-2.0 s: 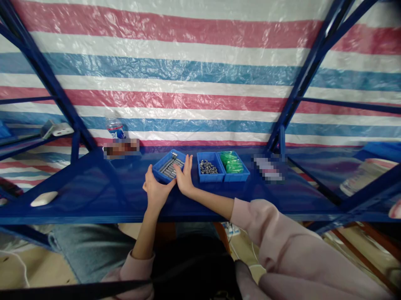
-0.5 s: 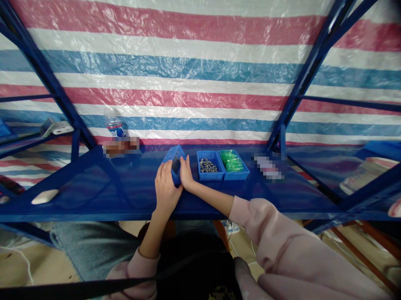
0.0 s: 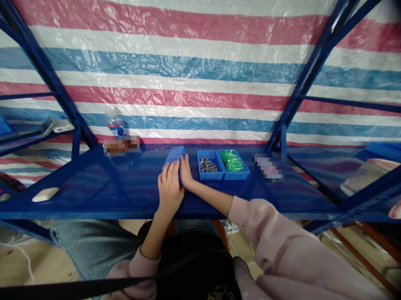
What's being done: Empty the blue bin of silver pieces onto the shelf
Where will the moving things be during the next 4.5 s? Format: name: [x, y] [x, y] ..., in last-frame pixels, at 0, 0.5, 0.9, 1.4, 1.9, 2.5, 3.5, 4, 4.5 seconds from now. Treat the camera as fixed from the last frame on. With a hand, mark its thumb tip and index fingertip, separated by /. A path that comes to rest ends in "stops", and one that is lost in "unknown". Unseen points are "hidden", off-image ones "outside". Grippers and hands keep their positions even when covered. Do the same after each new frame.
left hand: [180, 183]/[178, 162] [182, 182]/[171, 161] [180, 181]/[159, 162] [179, 181]/[165, 160] [179, 181]/[164, 160] [178, 180]/[167, 158] [175, 178]/[167, 159] [174, 179]/[170, 161] [169, 179]/[163, 161]

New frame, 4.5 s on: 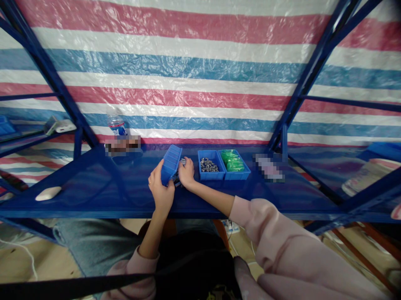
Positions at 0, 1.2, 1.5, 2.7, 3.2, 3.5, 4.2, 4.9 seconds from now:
blue plastic bin: [171, 163] [151, 166] [154, 166] hidden [155, 166] stops
bunch of silver cylindrical pieces: [181, 167] [177, 172] [176, 173] [179, 169] stops
left hand: [170, 179]/[164, 160] [158, 172]/[129, 175] [158, 172]/[131, 176] unknown

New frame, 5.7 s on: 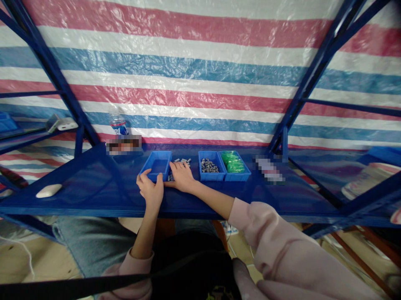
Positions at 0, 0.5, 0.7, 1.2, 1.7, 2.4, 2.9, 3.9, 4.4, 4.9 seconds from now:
left hand: [159, 174]/[150, 170] [159, 174]/[152, 171] [159, 174]/[152, 172] [159, 174]/[151, 173] [157, 174]/[150, 174] [160, 175]/[153, 173] [160, 175]/[154, 173] [206, 190]/[212, 173] [203, 186]/[204, 172] [199, 182]/[199, 180]
right hand: [161, 183]/[169, 164] [161, 183]/[170, 164] [161, 183]/[170, 164] [162, 182]/[172, 163] [163, 182]/[172, 162] [162, 183]/[172, 161] [162, 183]/[173, 161] [214, 177]/[216, 170] [214, 177]/[217, 171] [209, 181]/[212, 169]

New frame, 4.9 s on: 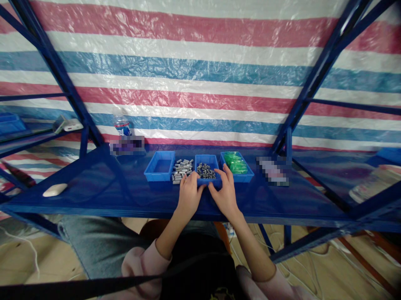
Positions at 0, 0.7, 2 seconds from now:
blue bin of small metal nuts: [207, 168] [205, 168] [214, 165]
left hand: [202, 183]/[201, 181] [203, 182]/[195, 183] [206, 186]/[206, 174]
right hand: [212, 182]/[214, 170] [212, 176]/[216, 168] [213, 175]/[223, 165]

